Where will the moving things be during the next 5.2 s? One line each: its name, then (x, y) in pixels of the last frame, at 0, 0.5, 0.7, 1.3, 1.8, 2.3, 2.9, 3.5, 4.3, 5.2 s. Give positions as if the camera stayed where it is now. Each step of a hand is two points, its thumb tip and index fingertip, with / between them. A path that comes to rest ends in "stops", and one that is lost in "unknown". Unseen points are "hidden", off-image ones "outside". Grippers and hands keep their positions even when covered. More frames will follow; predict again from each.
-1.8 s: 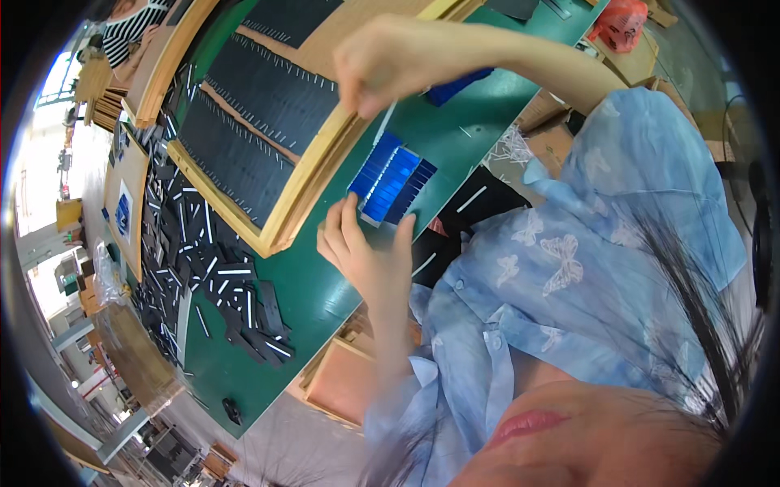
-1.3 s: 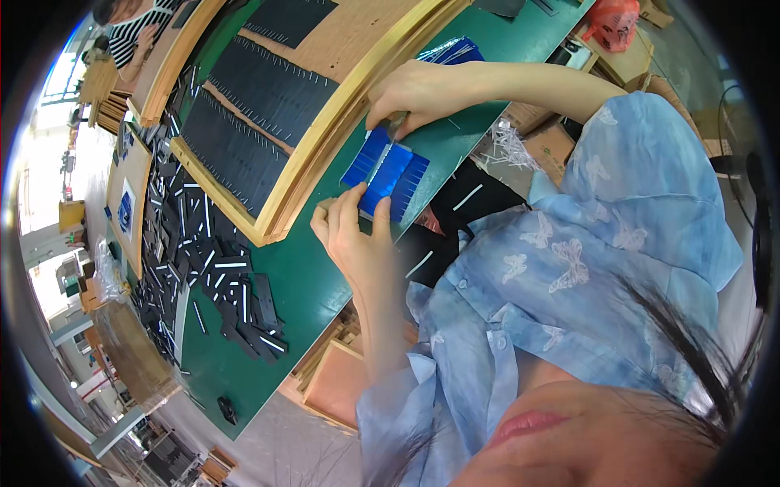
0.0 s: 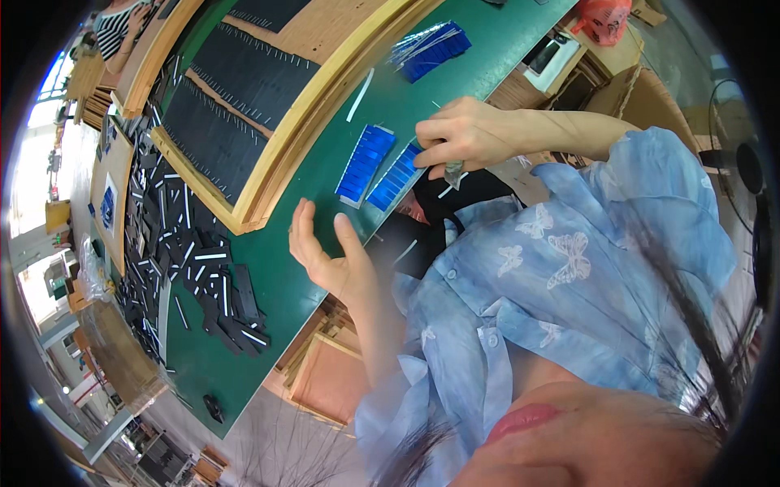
small metal blade: (453, 173) (440, 163) (418, 154) (397, 119) (414, 149) (363, 224) (444, 207) (413, 136) (425, 148) (423, 158)
stack of shiny blue strips: (396, 177) (404, 187) (378, 191) (353, 171) (344, 175) stops
black rectangular card: (245, 291) (245, 291) (245, 291) (245, 291) (233, 297) (326, 239) (291, 245) (297, 239) (332, 199) (337, 199)
shiny blue fringed strip: hidden hidden hidden hidden hidden hidden hidden (371, 158) (352, 198) (354, 203)
left hand: (341, 213)/(312, 199) (331, 231)/(304, 221) (325, 241)/(298, 230) (357, 195)/(309, 174) (251, 302)/(245, 306) (285, 265)/(303, 221) (265, 277)/(267, 256) (264, 287)/(276, 256) (271, 264)/(311, 211) (280, 259)/(314, 212)
right hand: (441, 170)/(427, 159) (438, 168)/(415, 157) (417, 160)/(390, 155) (401, 147)/(365, 121) (389, 176)/(374, 166) (364, 223)/(327, 211) (430, 204)/(419, 201) (403, 144)/(383, 131) (402, 171)/(368, 154) (402, 182)/(375, 164)

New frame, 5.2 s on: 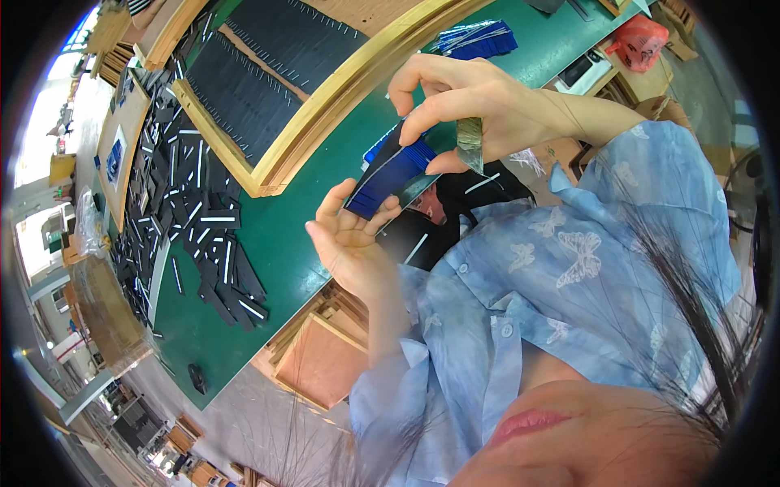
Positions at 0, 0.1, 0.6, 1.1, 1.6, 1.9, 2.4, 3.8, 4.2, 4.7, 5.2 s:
small metal blade: (470, 142) (468, 139) (464, 132) (465, 133) (439, 108) (439, 106) (441, 102) (377, 14) (398, 225) hidden hidden
black rectangular card: (379, 168) (383, 166) (397, 170) (399, 169) (403, 172) (401, 164) (403, 119) hidden hidden hidden hidden
black rectangular card: hidden hidden hidden hidden hidden hidden hidden (251, 266) (349, 244) (353, 187) (378, 176)
shiny blue fringed strip: (391, 177) (393, 176) (390, 178) (391, 178) (396, 180) (396, 172) (393, 132) hidden hidden hidden hidden
white tape backing strip: hidden hidden hidden hidden hidden hidden hidden hidden hidden (356, 189) (378, 176)
left hand: (301, 225)/(343, 182) (320, 211)/(348, 182) (335, 198)/(349, 179) (334, 198)/(350, 180) (344, 199)/(353, 182) (351, 189)/(356, 175) (337, 143)/(380, 129) (265, 286)/(250, 294) (327, 263)/(312, 230) (323, 195)/(330, 171) (346, 182)/(353, 164)
right hand: (443, 163)/(422, 140) (442, 163)/(421, 140) (438, 174)/(413, 142) (437, 173)/(415, 142) (423, 160)/(393, 116) (409, 135)/(424, 99) (407, 143)/(373, 107) (359, 38)/(332, 30) (361, 208)/(331, 222) (360, 181)/(342, 146) (394, 164)/(377, 138)

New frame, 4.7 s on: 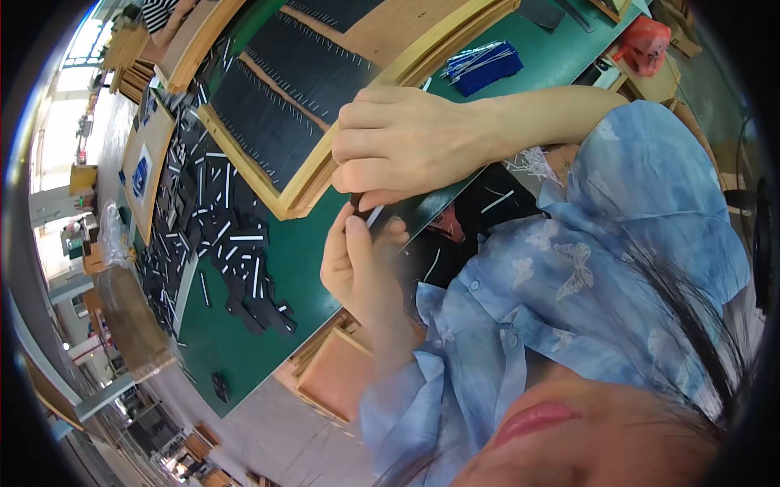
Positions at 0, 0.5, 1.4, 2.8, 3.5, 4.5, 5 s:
small metal blade: hidden hidden (462, 145) (464, 157) (462, 169) (442, 120) (434, 128)
black rectangular card: (372, 213) (394, 203) (341, 223) (406, 187) (404, 195) (407, 186) (400, 152)
shiny blue fringed strip: hidden hidden (421, 162) (410, 190) (406, 196) (409, 188) (401, 153)
white tape backing strip: (374, 215) (394, 203) hidden hidden hidden hidden hidden
left hand: (344, 220)/(351, 198) (366, 208)/(372, 190) (301, 264)/(314, 236) (363, 209)/(370, 194) (361, 213)/(370, 197) (370, 210)/(367, 196) (368, 173)/(389, 159)
right hand: (378, 208)/(360, 178) (408, 191)/(392, 169) (455, 150)/(434, 137) (447, 184)/(424, 163) (446, 190)/(430, 167) (427, 155)/(434, 141) (414, 171)/(380, 136)

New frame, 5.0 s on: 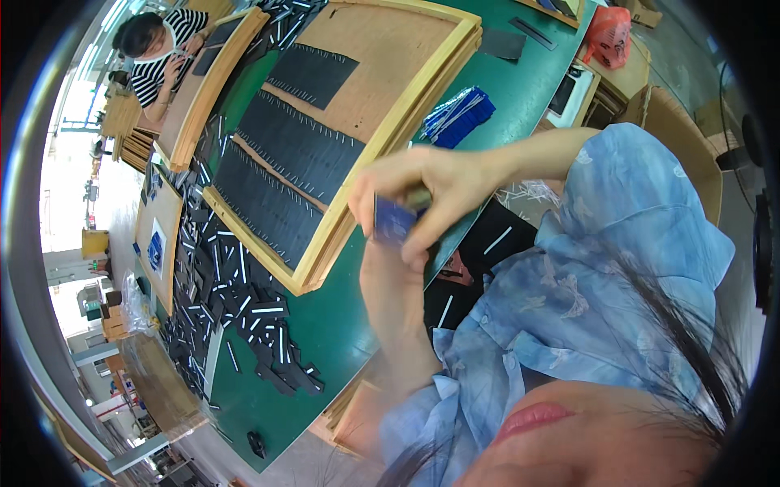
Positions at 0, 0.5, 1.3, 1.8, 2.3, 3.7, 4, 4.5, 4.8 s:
small metal blade: (418, 196) (346, 57) (377, 88) (393, 222) (384, 291) (450, 204) (445, 195) (455, 211) (453, 206)
black rectangular card: (392, 220) (339, 78) hidden hidden hidden hidden hidden hidden hidden
black rectangular card: hidden hidden (299, 370) (278, 368) (355, 298) (353, 277) (350, 282) (394, 248) (395, 249)
shiny blue fringed strip: hidden hidden hidden hidden hidden (413, 227) (414, 221) (407, 250) (406, 248)
white tape backing strip: hidden hidden hidden hidden (358, 296) (503, 233) hidden hidden hidden
left hand: (368, 242)/(385, 225) (357, 279)/(350, 255) (307, 369)/(292, 381) (284, 381)/(280, 375) (332, 313)/(325, 280) (330, 307)/(326, 289) (324, 320)/(331, 296) (331, 304)/(363, 260) (332, 307)/(370, 259)
right hand: (406, 239)/(372, 212) (357, 75)/(341, 65) (369, 122)/(346, 108) (373, 236)/(346, 230) (384, 291)/(355, 279) (447, 218)/(427, 209) (444, 209)/(420, 197) (439, 228)/(419, 219) (441, 227)/(417, 216)

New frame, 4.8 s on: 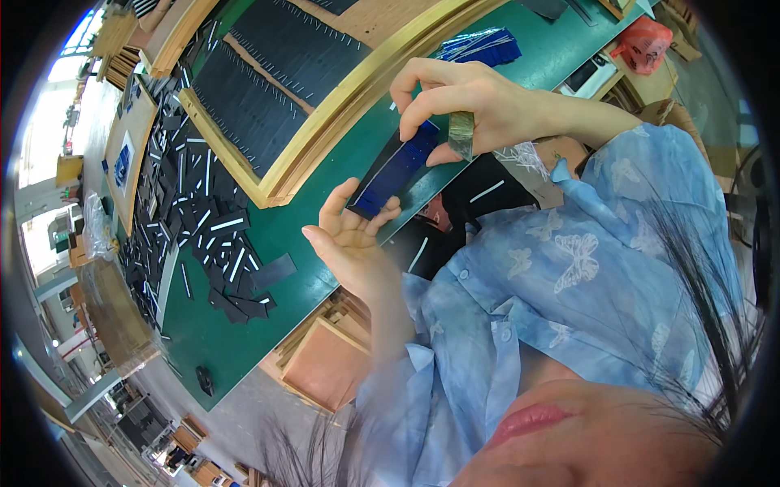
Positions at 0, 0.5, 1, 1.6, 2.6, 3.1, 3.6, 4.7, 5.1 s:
small metal blade: (461, 134) (456, 146) (463, 145) (458, 141) (452, 148) (450, 145) (427, 101) (415, 13) (414, 20)
black rectangular card: (384, 170) (387, 175) (388, 175) (391, 182) (384, 187) (383, 185) (380, 189) (369, 24) outside
shiny blue fringed strip: (397, 172) (397, 178) (399, 178) (397, 183) (389, 188) (388, 187) (385, 191) hidden hidden
left hand: (299, 231)/(351, 181) (307, 226)/(352, 185) (311, 224)/(354, 185) (343, 206)/(355, 186) (336, 208)/(350, 187) (335, 207)/(349, 185) (334, 215)/(345, 195) (331, 165)/(378, 132) (352, 196)/(345, 172)
right hand: (440, 155)/(418, 136) (437, 166)/(420, 143) (444, 163)/(425, 139) (440, 178)/(417, 152) (436, 183)/(414, 155) (434, 183)/(410, 156) (421, 174)/(388, 132) (393, 75)/(371, 43) outside

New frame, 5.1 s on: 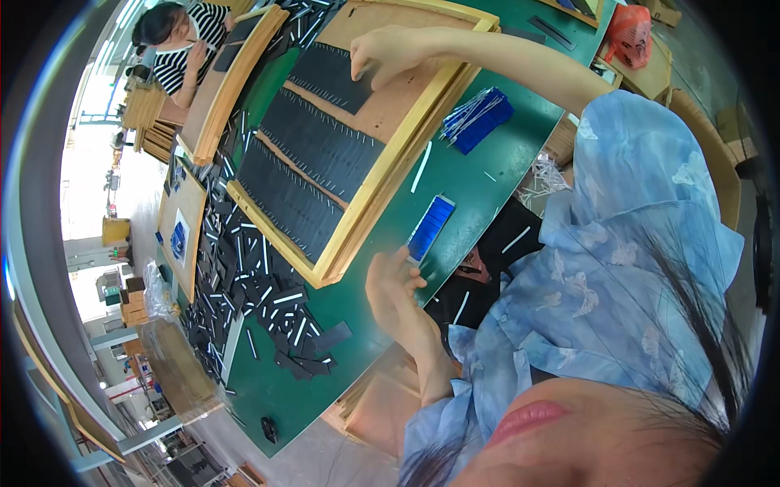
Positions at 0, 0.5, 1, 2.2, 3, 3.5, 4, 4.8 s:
small metal blade: (404, 121) (405, 132) (405, 143) hidden (454, 191) (483, 234) (473, 223) (462, 226)
black rectangular card: (330, 338) (330, 338) (322, 335) (389, 304) (357, 293) (391, 268) (400, 266) (413, 270)
shiny blue fringed strip: hidden hidden hidden hidden (428, 225) (426, 263) (419, 259) (419, 265)
left hand: (386, 276)/(380, 254) (386, 311)/(372, 295) (336, 334)/(324, 329) (366, 294)/(374, 267) (328, 333)/(338, 304) (342, 314)/(368, 277) (347, 311)/(385, 266) (380, 288)/(389, 268)
right hand: (381, 81)/(360, 75) (378, 83)/(359, 73) (390, 187)/(360, 174) (390, 277)/(374, 258) (457, 209)/(437, 199) (454, 229)/(437, 232) (457, 237)/(432, 227) (452, 253)/(429, 240)

